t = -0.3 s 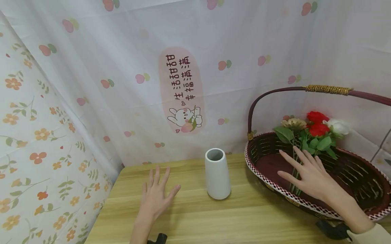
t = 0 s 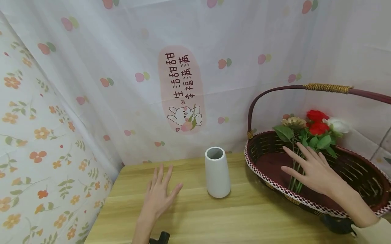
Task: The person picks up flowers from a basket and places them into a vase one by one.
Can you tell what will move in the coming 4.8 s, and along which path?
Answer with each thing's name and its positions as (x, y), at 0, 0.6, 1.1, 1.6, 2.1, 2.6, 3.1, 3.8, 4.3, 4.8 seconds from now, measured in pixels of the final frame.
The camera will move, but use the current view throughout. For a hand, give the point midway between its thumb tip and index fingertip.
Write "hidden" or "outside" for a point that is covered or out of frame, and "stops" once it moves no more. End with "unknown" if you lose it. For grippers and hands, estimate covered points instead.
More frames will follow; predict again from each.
left hand: (178, 176) (181, 174) (183, 174) (187, 173) (194, 171) (199, 170) (204, 171) (211, 172) (217, 171) (217, 170)
right hand: (289, 158) (299, 148) (306, 145) (317, 142) (325, 146) (326, 150) (320, 153) (317, 154) (318, 154) (318, 151)

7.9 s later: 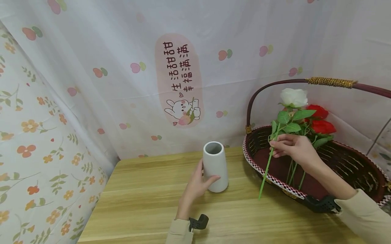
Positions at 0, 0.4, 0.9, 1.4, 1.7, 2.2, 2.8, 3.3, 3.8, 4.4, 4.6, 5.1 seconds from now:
white rose: (280, 125) (268, 124) (260, 113) (252, 101) (247, 98) (228, 88) (214, 79) (203, 90) (199, 102) (197, 114) (199, 116) (197, 122)
right hand: (275, 143) (266, 144) (257, 131) (249, 117) (245, 112) (229, 104) (215, 96) (207, 107) (206, 116) (205, 128) (206, 131) (206, 137)

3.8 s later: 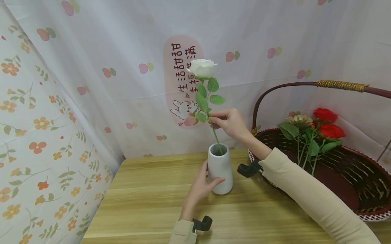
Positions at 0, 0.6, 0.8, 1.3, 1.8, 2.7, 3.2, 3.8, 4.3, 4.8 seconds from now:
white rose: (205, 103) (204, 115) (205, 117) (203, 123) (204, 127) (205, 129) stops
right hand: (212, 118) (211, 129) (212, 133) (211, 138) (213, 141) (214, 146) (214, 146) (216, 148) (216, 147) (217, 145)

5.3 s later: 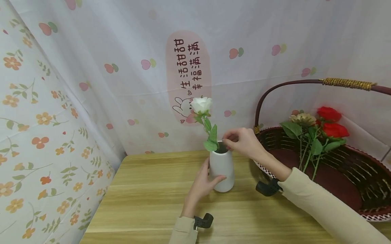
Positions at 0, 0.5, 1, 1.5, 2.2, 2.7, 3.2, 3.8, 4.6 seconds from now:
right hand: (225, 142) (232, 144) (242, 146) (262, 141) (288, 131) (304, 124) (317, 123) (328, 132) (334, 148)

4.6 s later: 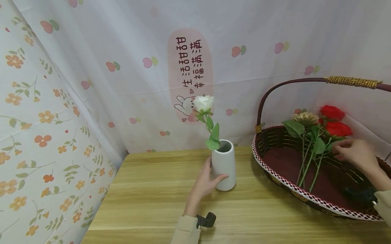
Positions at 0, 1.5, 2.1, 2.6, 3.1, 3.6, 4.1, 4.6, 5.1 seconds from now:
red rose: (325, 148) (324, 148) (329, 146) (339, 142) (337, 136) (334, 130) (327, 125) (323, 120) (302, 126)
right hand: (337, 147) (327, 152) (332, 149) (342, 143) (339, 137) (335, 132) (329, 129) (325, 124) (306, 132)

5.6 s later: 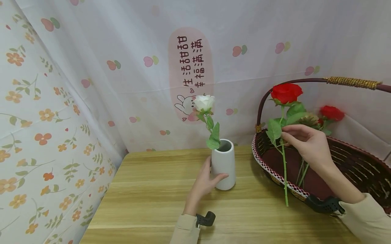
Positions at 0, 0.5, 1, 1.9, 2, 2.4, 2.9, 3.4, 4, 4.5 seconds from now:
red rose: (282, 127) (272, 124) (259, 120) (250, 101) (248, 98) (248, 88) (249, 81) (244, 82) (238, 96) (233, 103)
right hand: (286, 133) (277, 131) (267, 125) (255, 106) (253, 103) (253, 93) (253, 88) (248, 89) (242, 101) (236, 111)

